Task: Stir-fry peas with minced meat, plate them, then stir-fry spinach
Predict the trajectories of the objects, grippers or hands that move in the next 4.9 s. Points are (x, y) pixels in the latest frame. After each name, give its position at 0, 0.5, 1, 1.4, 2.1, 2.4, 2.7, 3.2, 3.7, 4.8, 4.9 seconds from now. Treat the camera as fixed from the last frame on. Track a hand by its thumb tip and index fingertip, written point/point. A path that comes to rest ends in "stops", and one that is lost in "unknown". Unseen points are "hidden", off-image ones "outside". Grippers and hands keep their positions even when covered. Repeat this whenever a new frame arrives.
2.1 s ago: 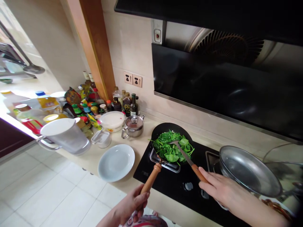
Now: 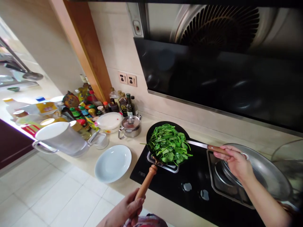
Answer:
metal spatula with wooden handle: (205, 146) (188, 165) (190, 160) (187, 163) (197, 164) (187, 175) (183, 171) (192, 173) (186, 176) (195, 180) (187, 162)
left hand: (146, 196)/(144, 199) (146, 197)/(145, 199) (147, 197)/(146, 199) (147, 197)/(146, 199) (146, 198)/(146, 200) (146, 198)/(146, 200) (146, 197)/(147, 200) (146, 197)/(146, 200) (146, 197)/(145, 200) (151, 188)/(148, 191) (152, 189)/(147, 193)
right hand: (224, 149)/(222, 148) (211, 189)/(199, 183) (207, 180)/(196, 176) (204, 179)/(196, 179) (214, 190)/(202, 180) (201, 197)/(187, 188) (198, 189)/(185, 182) (214, 207)/(199, 194) (202, 221)/(192, 203) (206, 196)/(198, 187) (201, 184)/(193, 176)

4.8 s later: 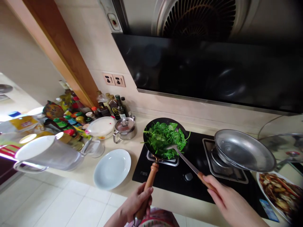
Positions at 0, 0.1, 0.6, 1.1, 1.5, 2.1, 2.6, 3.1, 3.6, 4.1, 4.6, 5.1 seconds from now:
metal spatula with wooden handle: (194, 169) (185, 154) (179, 160) (196, 163) (191, 169) (189, 151) (178, 147) (181, 148) (179, 153) (174, 151) (179, 150) (170, 143)
right hand: (205, 182)/(197, 175) (199, 172)/(192, 166) (198, 180)/(185, 167) (209, 181)/(198, 168) (199, 181)/(190, 171) (206, 166)/(202, 163) (188, 157)/(185, 153) (195, 162)/(191, 158) (197, 168)/(193, 164) (182, 157)/(181, 155) (198, 162)/(195, 156) (178, 147)/(177, 144)

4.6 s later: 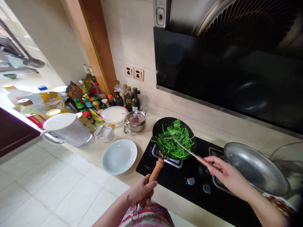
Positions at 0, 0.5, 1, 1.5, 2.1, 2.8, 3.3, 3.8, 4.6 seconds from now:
metal spatula with wooden handle: (192, 154) (182, 144) (181, 143) (181, 148) (187, 149) (196, 149) (196, 134) (191, 180) (196, 137)
pile of green spinach: (175, 139) (173, 141) (172, 140) (173, 142) (171, 140) (169, 138) (170, 137) (173, 143) (173, 139)
right hand: (212, 170)/(207, 164) (191, 151)/(189, 148) (189, 151)/(188, 148) (188, 152)/(187, 149) unknown

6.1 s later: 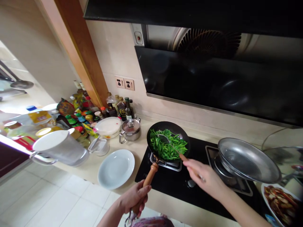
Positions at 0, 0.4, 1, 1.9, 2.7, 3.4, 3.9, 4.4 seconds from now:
metal spatula with wooden handle: (179, 154) (181, 155) (186, 151) (183, 166) (189, 150) (182, 152) (191, 159) (179, 170)
pile of green spinach: (168, 144) (168, 146) (169, 148) (167, 143) (168, 143) (167, 143) (166, 145) (161, 142)
right hand: (193, 172)/(185, 168) (196, 169)/(186, 169) (197, 171)/(189, 167) (191, 179)/(185, 174) (193, 165)/(190, 159) (188, 166)/(185, 161) (197, 173)/(195, 167) (185, 185)/(183, 179)

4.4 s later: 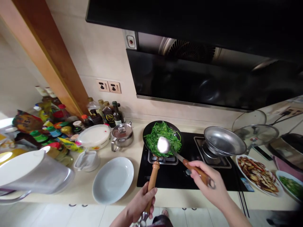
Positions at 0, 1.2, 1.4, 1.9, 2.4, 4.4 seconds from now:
metal spatula with wooden handle: (182, 160) (191, 151) (181, 145) (187, 147) (183, 149) (177, 159)
pile of green spinach: (162, 139) (172, 138) (170, 137) (166, 138) stops
left hand: (158, 185)/(154, 189) (148, 182)/(143, 178) (147, 180)/(143, 177) (145, 179)/(141, 177) stops
right hand: (190, 170)/(187, 165) (207, 163)/(197, 163) (190, 152)/(186, 153) (196, 156)/(191, 155) (193, 157)/(190, 156) (194, 179)/(184, 176)

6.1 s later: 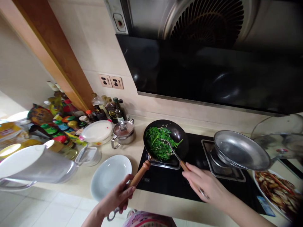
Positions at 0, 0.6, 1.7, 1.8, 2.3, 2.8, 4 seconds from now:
metal spatula with wooden handle: (179, 160) (182, 168) (175, 171) (176, 175) (175, 167) hidden (177, 178)
right hand: (193, 178)/(183, 174) (194, 188)/(183, 183) (187, 191)/(180, 192) (188, 190)/(181, 191) (187, 188)/(180, 189) unknown

